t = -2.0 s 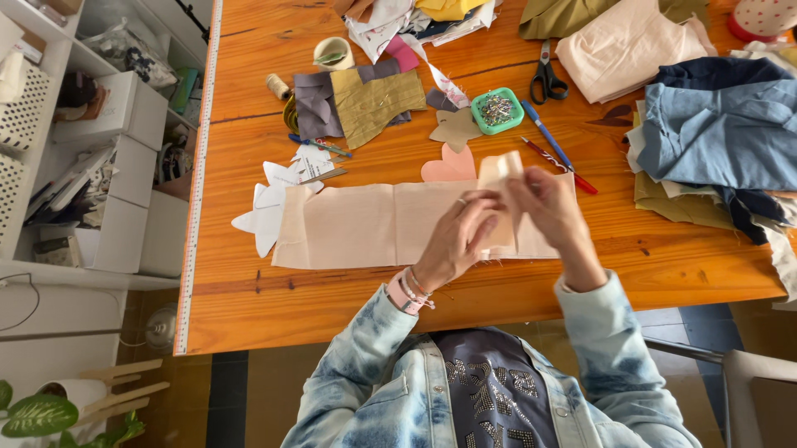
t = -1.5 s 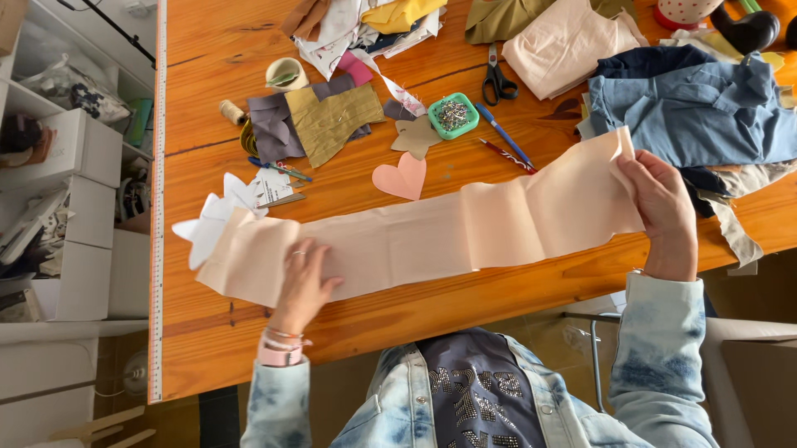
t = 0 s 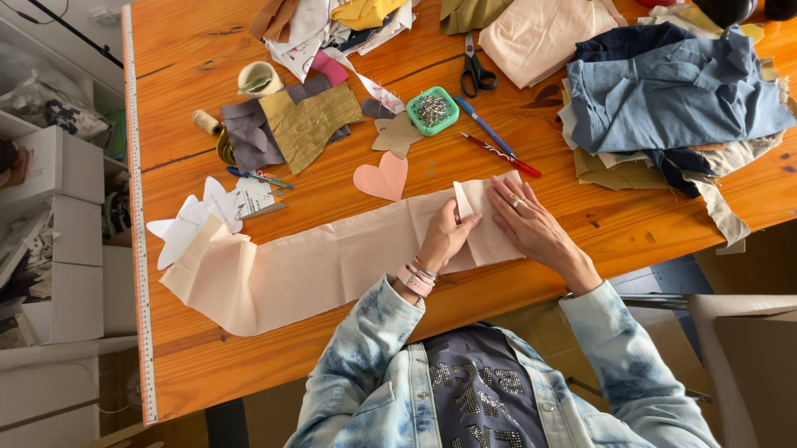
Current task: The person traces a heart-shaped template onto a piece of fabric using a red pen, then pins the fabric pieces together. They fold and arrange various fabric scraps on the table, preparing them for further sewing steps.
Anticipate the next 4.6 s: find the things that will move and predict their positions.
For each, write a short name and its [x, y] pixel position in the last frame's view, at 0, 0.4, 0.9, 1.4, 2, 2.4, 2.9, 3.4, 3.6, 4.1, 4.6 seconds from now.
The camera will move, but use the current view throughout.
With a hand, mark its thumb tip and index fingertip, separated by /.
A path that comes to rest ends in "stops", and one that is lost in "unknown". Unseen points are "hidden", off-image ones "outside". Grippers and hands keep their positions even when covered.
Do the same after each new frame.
long pale pink fabric strip: [355, 255] [353, 255] [354, 255] [351, 254] [347, 249] [375, 212] [351, 261] [347, 237] [361, 252] [360, 265] [359, 262]
left hand: [481, 213]/[470, 208] [469, 218]/[455, 204] [493, 239]/[502, 210] [484, 258]/[476, 204] [437, 226]/[433, 187] [382, 198]/[378, 188] [336, 275]/[338, 274] [283, 266]/[287, 270] [301, 300]/[318, 285] [440, 212]/[453, 213] [440, 220]/[432, 221]
right hand: [494, 215]/[486, 190] [501, 222]/[497, 182] [504, 226]/[499, 185] [523, 226]/[517, 180] [460, 235]/[479, 222] [557, 174]/[561, 164] [553, 199]/[543, 206] [530, 179]/[539, 162] [536, 200]/[527, 173] [478, 236]/[457, 191] [476, 218]/[458, 198]

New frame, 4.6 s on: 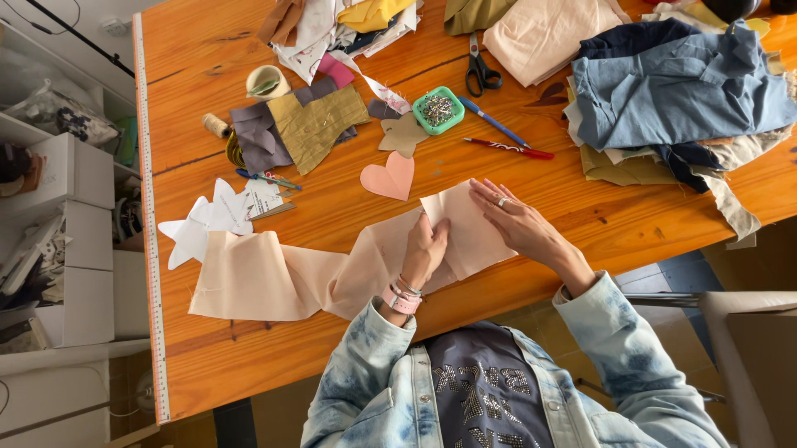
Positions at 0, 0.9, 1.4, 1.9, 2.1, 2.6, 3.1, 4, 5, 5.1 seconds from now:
long pale pink fabric strip: [367, 261] [361, 237] [362, 238] [363, 237] [356, 237] stops
pink heart template: [390, 178] [390, 178] [390, 178] [390, 178] [390, 178] [381, 177] [393, 125] [449, 202] [445, 197] [445, 197]
left hand: [448, 217]/[440, 219] [437, 194]/[417, 174] [452, 210]/[456, 186] [465, 242]/[454, 194] [461, 241]/[451, 194] [457, 241]/[449, 198] [445, 225]/[443, 193] [445, 235]/[442, 203] [443, 259]/[464, 217] [446, 248]/[463, 214]
right hand: [485, 215]/[466, 195] [477, 213]/[467, 177] [485, 208]/[469, 181] [500, 230]/[475, 167] [481, 190]/[461, 158] [415, 175]/[379, 157] [420, 114]/[411, 110] [458, 189]/[461, 171] [469, 177]/[462, 169] [469, 177]/[463, 169]

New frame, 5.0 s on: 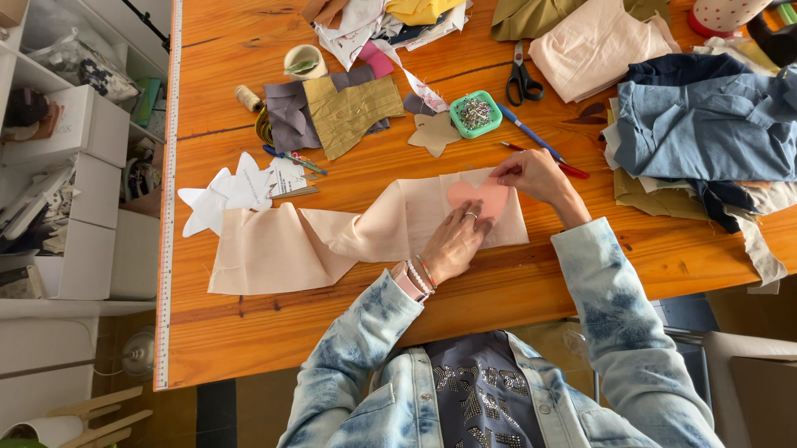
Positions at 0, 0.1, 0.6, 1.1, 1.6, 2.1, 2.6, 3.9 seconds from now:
pink heart template: [479, 200] [479, 200] [482, 199] [483, 204] [511, 211] [478, 202] [474, 208] [477, 212]
left hand: [461, 262]/[489, 223] [466, 252]/[489, 221] [484, 223]/[494, 205] [449, 194]/[436, 182] [457, 191]/[449, 191] [441, 195]/[437, 187] [430, 215]/[433, 193] [460, 242]/[464, 215]
right hand: [500, 184]/[494, 175] [501, 183]/[495, 175] [502, 181]/[494, 174] [502, 182]/[495, 175] [522, 187]/[518, 184] [497, 182]/[490, 175] [491, 184]/[489, 180] [513, 259]/[498, 178]

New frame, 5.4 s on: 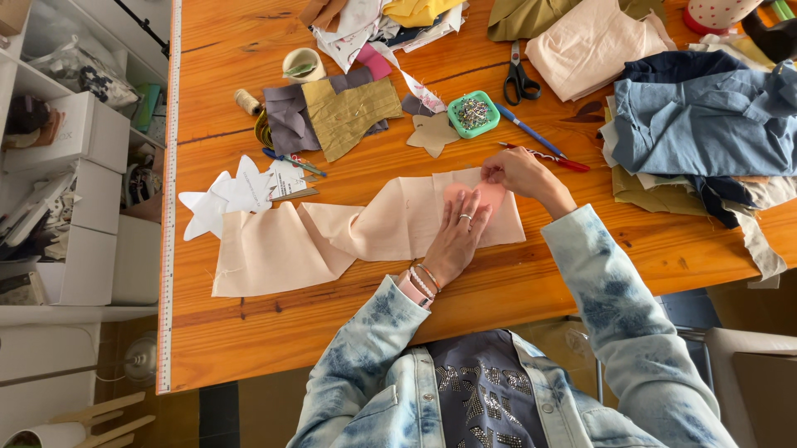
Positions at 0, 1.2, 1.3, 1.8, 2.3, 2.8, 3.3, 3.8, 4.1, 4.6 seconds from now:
red pen: [547, 157] [528, 131] [522, 146] [449, 152] [435, 153] [463, 153] [499, 162] [509, 159] [526, 159] [541, 182]
right hand: [487, 180]/[486, 180] [541, 145]/[539, 130] [536, 142]/[529, 124] [446, 166]/[452, 175] [436, 174]/[448, 186] [452, 170]/[460, 179] [476, 176]/[486, 184] [482, 172]/[491, 180] [496, 168]/[502, 174] [508, 186]/[513, 187]

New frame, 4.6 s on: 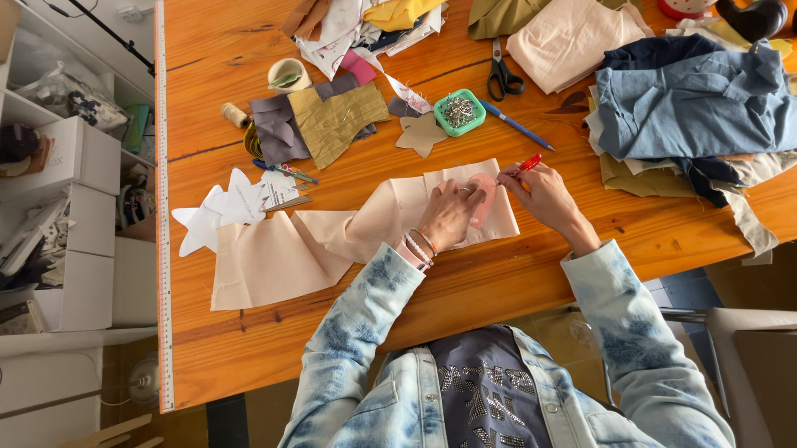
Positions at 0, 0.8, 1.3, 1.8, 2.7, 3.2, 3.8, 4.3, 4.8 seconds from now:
pink heart template: [476, 195] [476, 195] [476, 195] [476, 195] [476, 195] [476, 195] [470, 199] [470, 178] [385, 146]
red pen: [521, 169] [493, 212] [473, 204] [462, 203] [513, 204] [523, 199] [530, 173] [530, 165] [520, 153]
left hand: [473, 220]/[479, 203] [472, 218]/[480, 199] [452, 197]/[462, 196] [457, 191]/[481, 185] [451, 188]/[475, 194] [448, 189]/[470, 193] [471, 212]/[462, 175] [466, 179]/[459, 144] [384, 146]/[368, 125]
right hand: [498, 180]/[503, 181] [478, 223]/[492, 225] [454, 200]/[451, 193] [449, 195]/[445, 190] [487, 217]/[490, 218] [497, 205]/[497, 205] [521, 177]/[537, 188] [525, 172]/[546, 183] [508, 176]/[525, 171]

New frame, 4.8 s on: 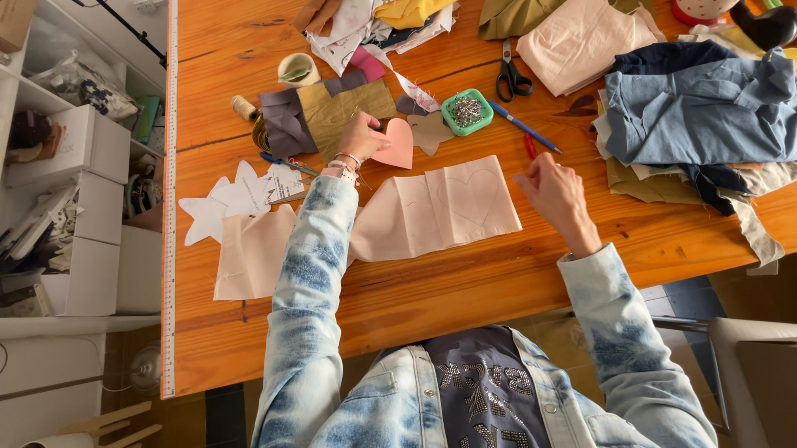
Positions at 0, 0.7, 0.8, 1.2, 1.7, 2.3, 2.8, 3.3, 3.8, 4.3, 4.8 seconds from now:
long pale pink fabric strip: [380, 227] [371, 236] [367, 239] [361, 240] [349, 244] [346, 234] [477, 204] [507, 150] [657, 2] outside hidden
left hand: [392, 145]/[376, 124] [402, 207]/[393, 184] [398, 199]/[391, 189] [358, 215]/[345, 216] [309, 215]/[301, 217] [292, 188]/[302, 193] [508, 125]/[512, 114] [427, 178]/[395, 154] [465, 165]/[441, 140] [626, 94]/[603, 68] [591, 67]/[599, 7]
right hand: [515, 180]/[532, 175] [494, 204]/[495, 182] [495, 202]/[495, 182] [500, 200]/[499, 181] [509, 196]/[508, 177] [497, 193]/[498, 173] [529, 149]/[504, 161] [473, 197]/[506, 152] [536, 162]/[549, 161] [722, 90]/[749, 72] [670, 115]/[684, 85]

